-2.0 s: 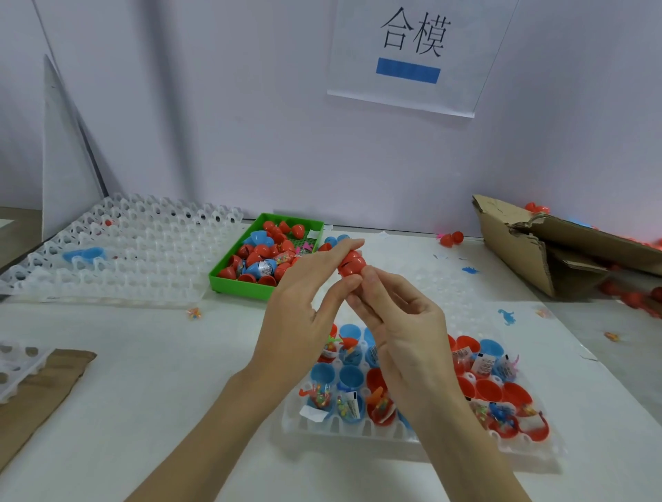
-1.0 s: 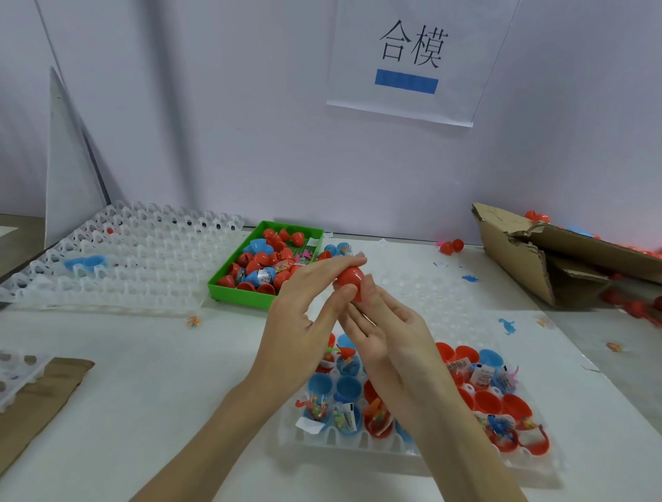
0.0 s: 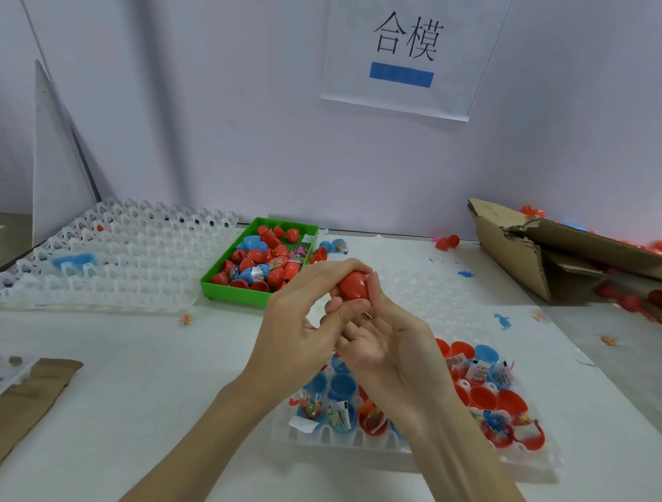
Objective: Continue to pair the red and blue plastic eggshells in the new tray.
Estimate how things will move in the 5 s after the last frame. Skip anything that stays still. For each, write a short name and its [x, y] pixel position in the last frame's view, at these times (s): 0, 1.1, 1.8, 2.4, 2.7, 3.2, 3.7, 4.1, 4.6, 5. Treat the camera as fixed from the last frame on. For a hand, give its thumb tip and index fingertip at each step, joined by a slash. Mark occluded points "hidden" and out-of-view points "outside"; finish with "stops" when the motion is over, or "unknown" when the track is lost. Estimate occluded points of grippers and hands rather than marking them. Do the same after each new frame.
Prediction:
red plastic eggshell: [354, 287] [347, 292] [343, 293] [356, 288] [355, 292] [358, 295] [363, 291] [366, 293] [359, 296] [359, 293]
left hand: [364, 296]/[366, 268] [365, 310]/[359, 272] [363, 307]/[354, 279] [346, 283]/[358, 265] [348, 284]/[354, 266] [350, 305]/[355, 277] [353, 293]/[361, 272] [357, 296]/[363, 270] [351, 300]/[360, 273] [378, 313]/[363, 271]
right hand: [365, 282]/[333, 281] [358, 282]/[326, 285] [367, 269]/[317, 293] [388, 261]/[326, 286] [385, 268]/[326, 297] [380, 269]/[335, 291] [384, 262]/[334, 282] [385, 261]/[332, 284] [383, 269]/[333, 288] [381, 273]/[328, 289]

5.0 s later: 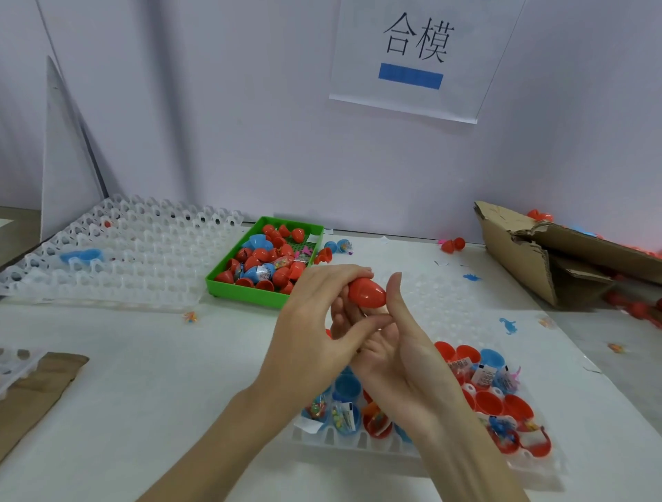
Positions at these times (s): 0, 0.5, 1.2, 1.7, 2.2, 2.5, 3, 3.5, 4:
red plastic eggshell: [366, 294] [362, 287] [351, 293] [348, 294] [358, 284] [358, 282] [361, 285] [362, 283] [354, 281]
left hand: [385, 314]/[371, 272] [373, 301]/[372, 249] [372, 304]/[363, 289] [369, 296]/[348, 283] [344, 276]/[361, 270] [352, 290]/[360, 257] [355, 300]/[364, 262] [357, 296]/[361, 257] [355, 284]/[370, 248]
right hand: [389, 274]/[335, 289] [375, 283]/[335, 286] [363, 285]/[322, 298] unknown

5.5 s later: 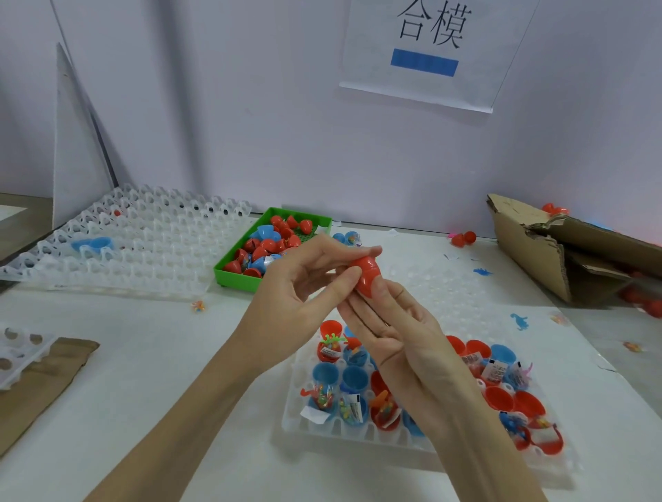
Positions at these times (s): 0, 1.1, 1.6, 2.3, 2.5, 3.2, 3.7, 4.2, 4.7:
red plastic eggshell: [366, 276] [372, 279] [375, 280] [380, 280] [373, 280] [369, 282] [364, 288] [375, 276] [375, 276]
left hand: [354, 276]/[365, 255] [375, 297]/[374, 251] [371, 286]/[372, 246] [389, 306]/[387, 254] [384, 303]/[378, 256] [381, 302]/[381, 259] [360, 292]/[384, 251] [374, 291]/[370, 262] [375, 293]/[368, 265]
right hand: [375, 281]/[355, 274] [382, 278]/[340, 279] [382, 275]/[335, 271] [384, 271]/[352, 268] [381, 273]/[348, 271] [378, 279]/[343, 274] [380, 273]/[362, 265] [400, 270]/[375, 256] [401, 269]/[379, 255]

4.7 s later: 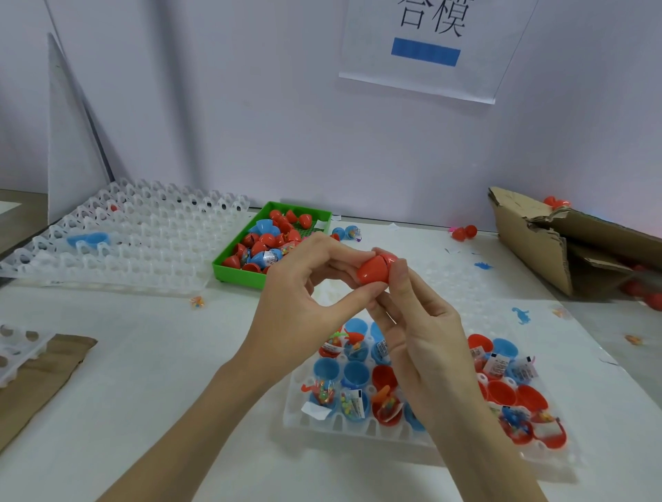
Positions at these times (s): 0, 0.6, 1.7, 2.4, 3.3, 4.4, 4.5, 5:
red plastic eggshell: [376, 270] [373, 268] [366, 269] [365, 273] [357, 275] [370, 283] stops
left hand: [376, 288]/[369, 258] [355, 276]/[364, 240] [358, 280]/[369, 253] [367, 287]/[373, 256] [365, 290]/[369, 257] [383, 294]/[376, 262] stops
right hand: [403, 262]/[380, 248] [386, 266]/[370, 246] [383, 273]/[362, 261] [387, 271]/[358, 268] [375, 271]/[346, 273] [381, 278]/[337, 284] [383, 281]/[337, 285] [382, 272]/[337, 280]

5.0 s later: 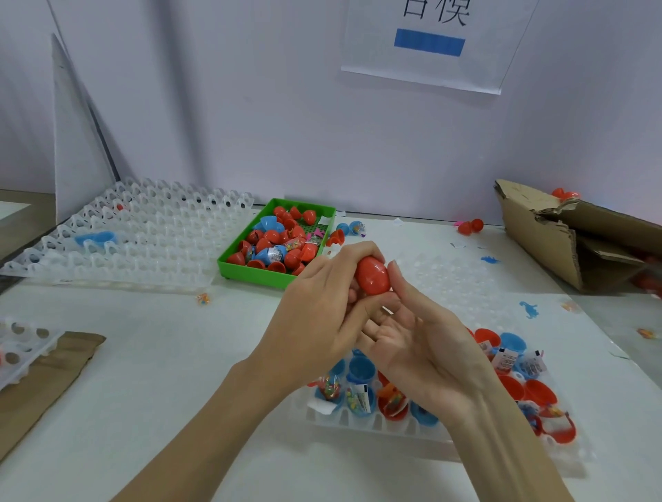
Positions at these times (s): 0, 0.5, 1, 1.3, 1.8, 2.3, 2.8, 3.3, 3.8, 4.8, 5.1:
red plastic eggshell: [372, 276] [374, 281] [374, 276] [372, 258] [373, 273] [376, 272] [375, 275] outside hidden hidden hidden
red plastic eggshell: [338, 335] [338, 335] [338, 335] [338, 335] [338, 335] [338, 335] [338, 335] [338, 335] [338, 335] [344, 301] [354, 281]
left hand: [391, 290]/[378, 257] [392, 289]/[372, 259] [375, 289]/[375, 243] [373, 278]/[385, 239] [381, 287]/[390, 241] [375, 280]/[382, 255] [311, 216]/[333, 193] [259, 211]/[315, 222] [343, 290]/[348, 291] [354, 284]/[353, 268] [355, 298]/[352, 287]
right hand: [387, 266]/[342, 275] [384, 268]/[339, 280] [375, 272]/[361, 259] [383, 264]/[369, 250] [384, 268]/[357, 248] [387, 266]/[355, 260] [376, 268]/[354, 263] [494, 192]/[450, 189] [430, 279]/[413, 284] [355, 281]/[355, 282] [369, 263]/[373, 266]

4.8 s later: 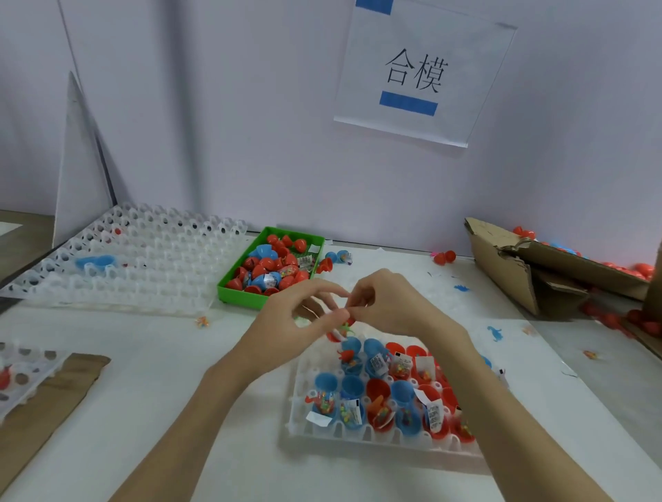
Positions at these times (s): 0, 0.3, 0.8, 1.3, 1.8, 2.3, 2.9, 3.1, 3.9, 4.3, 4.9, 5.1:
red plastic eggshell: [341, 325] [350, 308] [340, 306] [352, 300] [345, 293] [348, 293] [339, 294] [345, 290] [351, 283] [348, 286] [350, 286] [358, 285]
left hand: [347, 310]/[346, 296] [347, 322]/[344, 312] [332, 301]/[335, 298] [339, 298]/[351, 297] [339, 292]/[336, 278] [334, 290]/[343, 280] [340, 295]/[332, 284] [343, 293]/[338, 282] [341, 285]/[340, 261] [343, 295]/[342, 264] [335, 283]/[352, 265] [354, 285]/[363, 262]
right hand: [345, 307]/[345, 307] [358, 291]/[361, 294] [347, 299]/[344, 286] [361, 284]/[357, 279] [355, 288]/[350, 277] [358, 284]/[355, 274] [343, 289]/[346, 276] [354, 283]/[355, 274] [363, 279]/[361, 265] [359, 281]/[354, 270] [360, 279]/[338, 274] [360, 280]/[328, 278]

